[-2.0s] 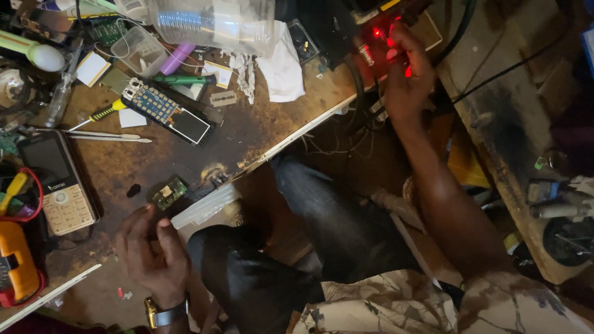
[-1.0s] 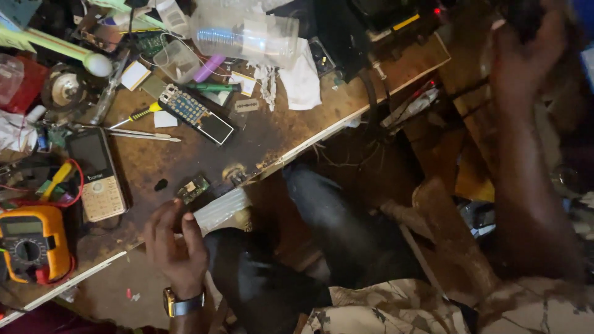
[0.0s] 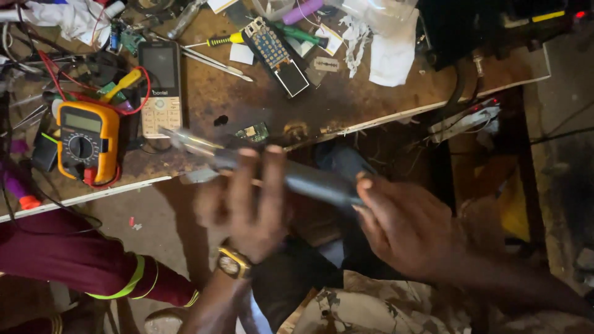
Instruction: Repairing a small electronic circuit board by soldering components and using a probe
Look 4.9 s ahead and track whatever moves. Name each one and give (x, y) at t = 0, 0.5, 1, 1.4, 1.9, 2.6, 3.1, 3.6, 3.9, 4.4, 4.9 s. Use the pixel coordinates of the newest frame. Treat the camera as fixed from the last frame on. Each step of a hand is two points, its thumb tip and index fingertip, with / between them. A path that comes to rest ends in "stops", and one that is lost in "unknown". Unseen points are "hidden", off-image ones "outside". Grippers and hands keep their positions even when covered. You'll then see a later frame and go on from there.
black hot air gun with hose: (283, 174) (145, 153) (143, 150) (145, 152) (143, 150) (166, 122) (170, 112) (176, 108) (181, 106) (179, 105) (183, 110)
black tweezers: hidden hidden hidden hidden (323, 59) (348, 115) (313, 102) (321, 111) (329, 115) (322, 125) (311, 119)
left hand: (277, 182)/(270, 151) (168, 167)/(168, 128) (152, 166)/(170, 133) (160, 163)/(178, 133) (157, 164)/(177, 131) (189, 132)/(200, 109) (193, 118)/(200, 100) (199, 114)/(205, 94) (202, 111)/(206, 90) (203, 110)/(204, 91) (210, 118)/(204, 93)
right hand: (363, 209)/(364, 187) (347, 208)/(333, 189) (307, 61)/(316, 69) (304, 62)/(314, 69) (326, 65)/(331, 61) (341, 142)/(334, 134) (299, 128)/(294, 117) (308, 121)/(299, 116) (310, 115)/(298, 122) (304, 135)/(309, 127) (293, 128)/(288, 120)

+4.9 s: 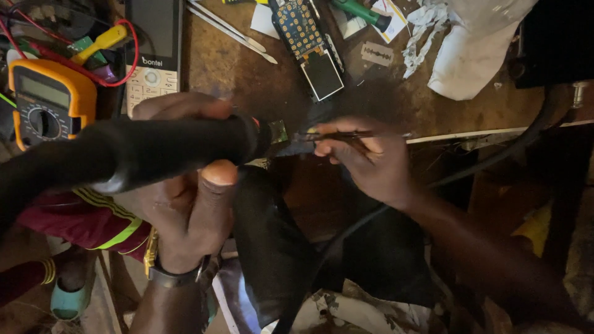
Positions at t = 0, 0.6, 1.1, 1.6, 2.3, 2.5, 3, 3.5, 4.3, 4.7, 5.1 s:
black hot air gun with hose: (183, 147) (158, 149) (161, 153) (165, 146) (171, 142) (173, 143) (170, 146) (167, 146) (167, 148) (183, 150) (182, 149)
black tweezers: (351, 135) (335, 157) (312, 175) (317, 166) (337, 131) (340, 129) (339, 122) (344, 125) (338, 147) (343, 139) (339, 143)
left hand: (224, 169)/(218, 114) (203, 169)/(209, 113) (205, 175)/(211, 124) (207, 167)/(212, 110) (208, 164)/(217, 108) (209, 169)/(216, 110) (210, 168)/(216, 108) (204, 170)/(209, 112) (205, 171)/(212, 109) (223, 167)/(222, 112) (222, 168)/(224, 112)
right hand: (326, 144)/(320, 130) (306, 165)/(306, 149) (286, 181)/(279, 162) (292, 170)/(287, 156) (322, 135)/(312, 120) (325, 135)/(314, 122) (327, 124)/(313, 113) (331, 127)/(317, 117) (314, 150)/(309, 132) (320, 148)/(321, 127) (316, 150)/(316, 134)

